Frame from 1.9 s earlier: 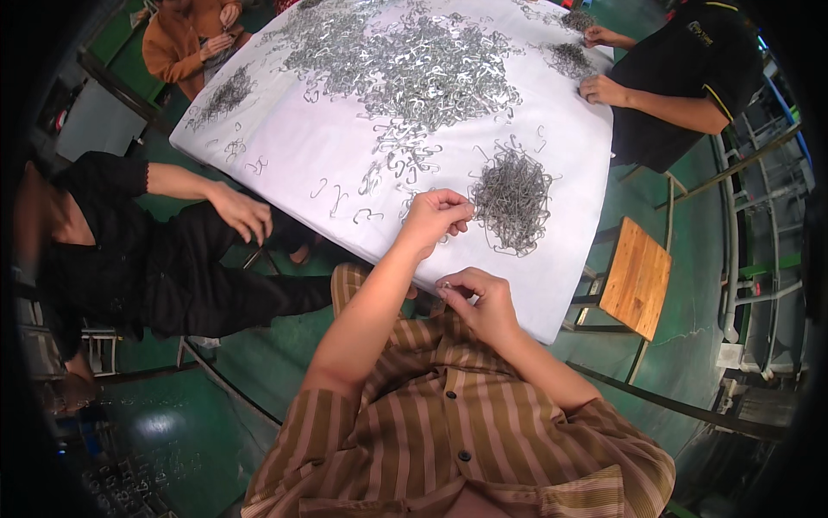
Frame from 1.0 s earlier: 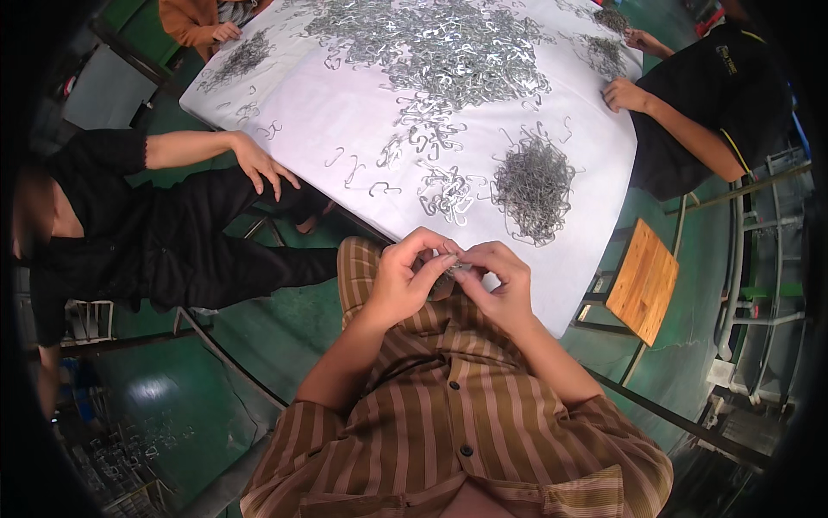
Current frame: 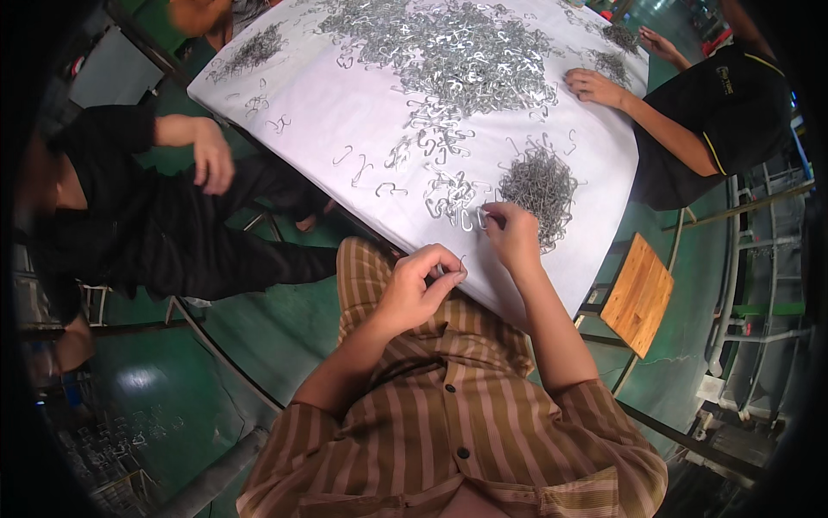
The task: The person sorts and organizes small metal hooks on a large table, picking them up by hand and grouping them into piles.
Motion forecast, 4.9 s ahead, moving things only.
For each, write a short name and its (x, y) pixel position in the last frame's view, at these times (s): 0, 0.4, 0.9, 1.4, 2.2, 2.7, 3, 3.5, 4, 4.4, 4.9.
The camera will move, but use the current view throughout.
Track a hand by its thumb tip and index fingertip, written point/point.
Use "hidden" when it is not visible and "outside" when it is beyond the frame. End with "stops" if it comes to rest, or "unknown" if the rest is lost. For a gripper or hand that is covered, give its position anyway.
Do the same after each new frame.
chain of linked metal hooks: (461, 269) (466, 265) (470, 271) (469, 273) (470, 261) (461, 264) (455, 265) (458, 262) (467, 265) (469, 281) (465, 290)
left hand: (460, 275)/(457, 271) (461, 274)/(456, 268) (469, 222)/(469, 219) (485, 204)/(484, 203) (465, 255)/(462, 250) (454, 264)/(454, 256) (451, 265)/(451, 260) (452, 266)/(453, 261) (455, 274)/(456, 267) (458, 253)/(464, 245) (470, 232)/(481, 225)
right hand: (489, 221)/(487, 211) (475, 255)/(477, 241) (476, 275)/(472, 264) (475, 278)/(472, 266) (477, 267)/(475, 256) (473, 267)/(473, 258) (471, 237)/(478, 227) (469, 236)/(473, 234) (475, 268)/(478, 262) (477, 289)/(482, 283) (471, 296)/(475, 290)

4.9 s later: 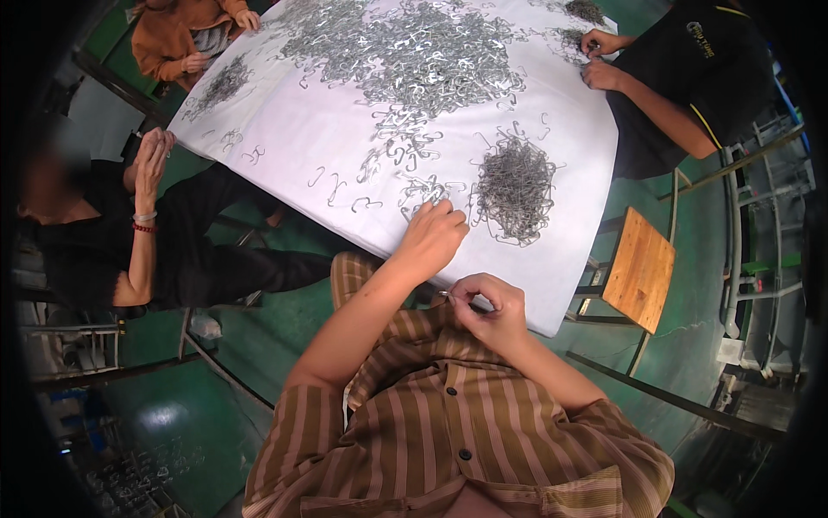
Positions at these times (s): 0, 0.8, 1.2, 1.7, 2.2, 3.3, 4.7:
chain of linked metal hooks: (448, 294) (443, 293) (449, 280) (449, 280) (438, 282) (438, 261) (444, 288)
left hand: (451, 234)/(462, 226) (454, 240)/(453, 239) (447, 243)/(445, 238) (437, 271)/(439, 266) (428, 282)/(433, 279) (431, 272)/(429, 267) (465, 222)/(465, 219)
right hand: (456, 300)/(458, 293) (452, 298)/(453, 292) (459, 285)/(461, 280) (456, 283)/(459, 277) (468, 214)/(473, 202) (448, 258)/(447, 254) (456, 289)/(453, 284)

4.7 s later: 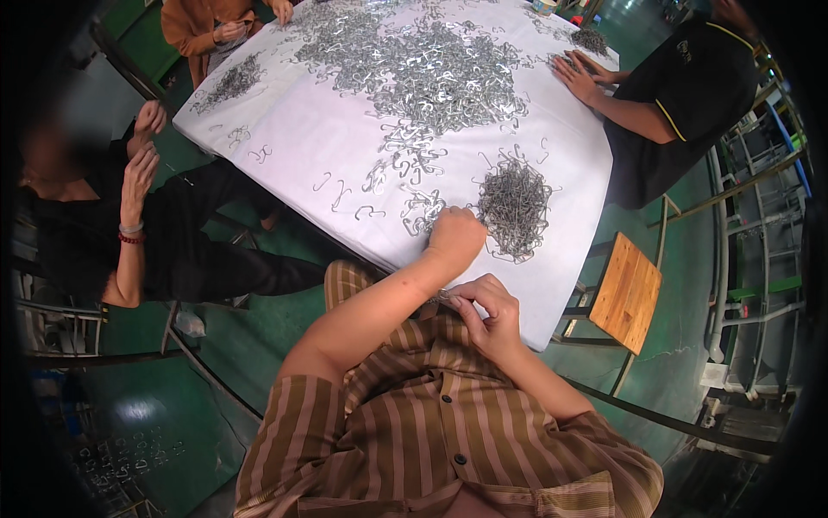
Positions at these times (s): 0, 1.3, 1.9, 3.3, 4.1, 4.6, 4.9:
chain of linked metal hooks: (442, 297) (436, 281) (433, 283) (443, 268) (461, 279) stops
left hand: (463, 237)/(463, 235) (428, 282)/(431, 273) (426, 286)/(428, 279) (440, 281)/(436, 277) (447, 239)/(451, 236) (456, 239)/(453, 238) (455, 236)/(450, 233)
right hand: (454, 299)/(452, 293) (456, 270)/(459, 259) (450, 223)/(456, 212) (447, 264)/(452, 264) (466, 285)/(473, 284) (458, 287)/(464, 285) (463, 289)/(468, 289)

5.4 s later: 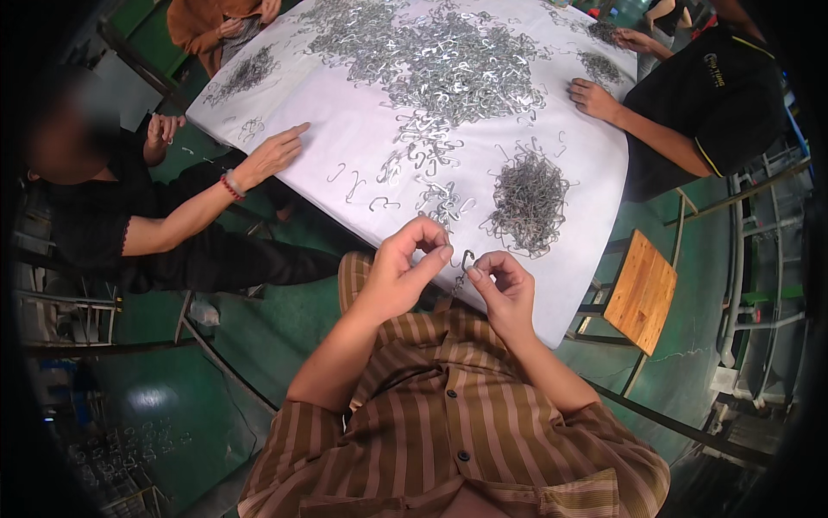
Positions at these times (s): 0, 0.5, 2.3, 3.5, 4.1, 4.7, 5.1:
chain of linked metal hooks: (466, 264) (452, 261) (86, 455) hidden hidden hidden (104, 474)
right hand: (470, 271)/(476, 273) (460, 268)/(468, 267) (453, 252)/(457, 223) (458, 243)/(463, 221) stops

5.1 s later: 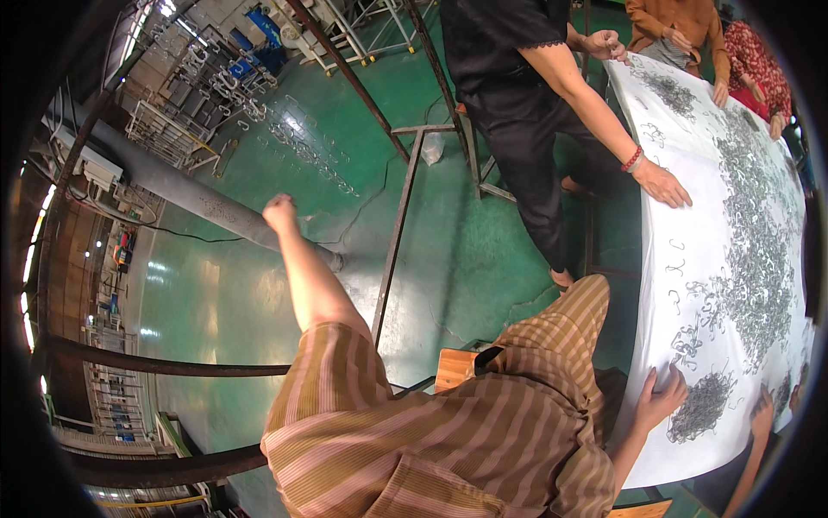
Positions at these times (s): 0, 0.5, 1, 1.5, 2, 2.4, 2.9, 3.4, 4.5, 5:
chain of linked metal hooks: (222, 106) (260, 160) hidden hidden hidden hidden hidden hidden hidden hidden
flat silver hook: hidden (334, 223) (361, 225) (477, 270) (541, 296) (564, 286) (663, 394) (660, 387) stops
left hand: (283, 199)/(286, 195) (354, 224)/(349, 222) (355, 219)/(353, 216) (476, 262)/(474, 262) (540, 290)/(542, 287) (565, 276)/(568, 272) (653, 395)/(658, 396) (689, 318)/(696, 317) (692, 350)/(698, 349) (695, 351)/(698, 343)
right hand: (659, 372)/(676, 365) (662, 372)/(676, 368) (662, 373)/(676, 368) (655, 375)/(671, 370) (649, 373)/(666, 369) (649, 372)/(665, 368) (674, 403)/(682, 401) (666, 398)/(676, 398) (694, 365)/(688, 369) (699, 364)/(690, 365)

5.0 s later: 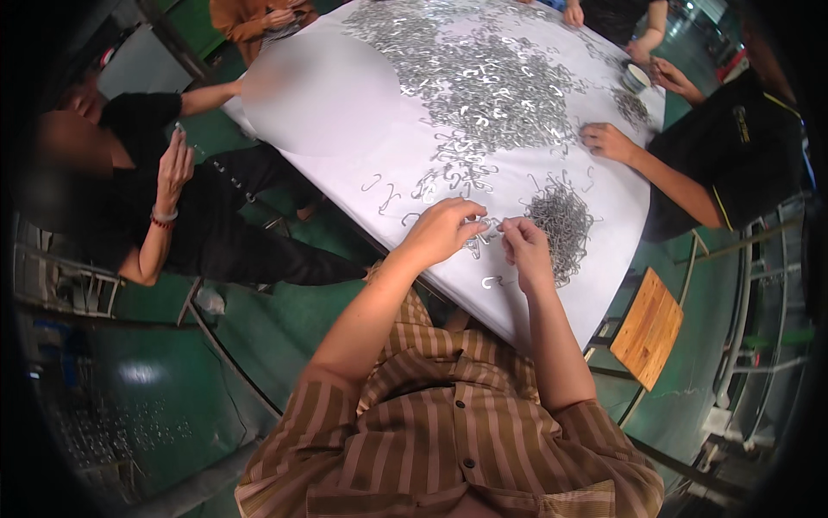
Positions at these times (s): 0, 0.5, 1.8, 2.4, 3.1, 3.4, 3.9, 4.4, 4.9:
small bunch of linked metal hooks: (495, 225) (492, 232) (479, 215) (487, 218) (427, 180) (449, 182) (494, 219) stops
left hand: (483, 226)/(479, 215) (482, 219)/(479, 224) (474, 218)/(472, 217) (479, 218)/(479, 215) (431, 184)/(423, 178) (446, 185)/(442, 182) (486, 223)/(489, 213) (479, 220)/(484, 210) (473, 217)/(476, 209)
right hand: (505, 222)/(499, 231) (502, 234)/(503, 234) (494, 235)/(498, 227) (496, 221)/(491, 219) (502, 222)/(502, 221) (496, 224)/(498, 217) (501, 221)/(496, 222) (499, 220)/(499, 222) (513, 213)/(512, 220)

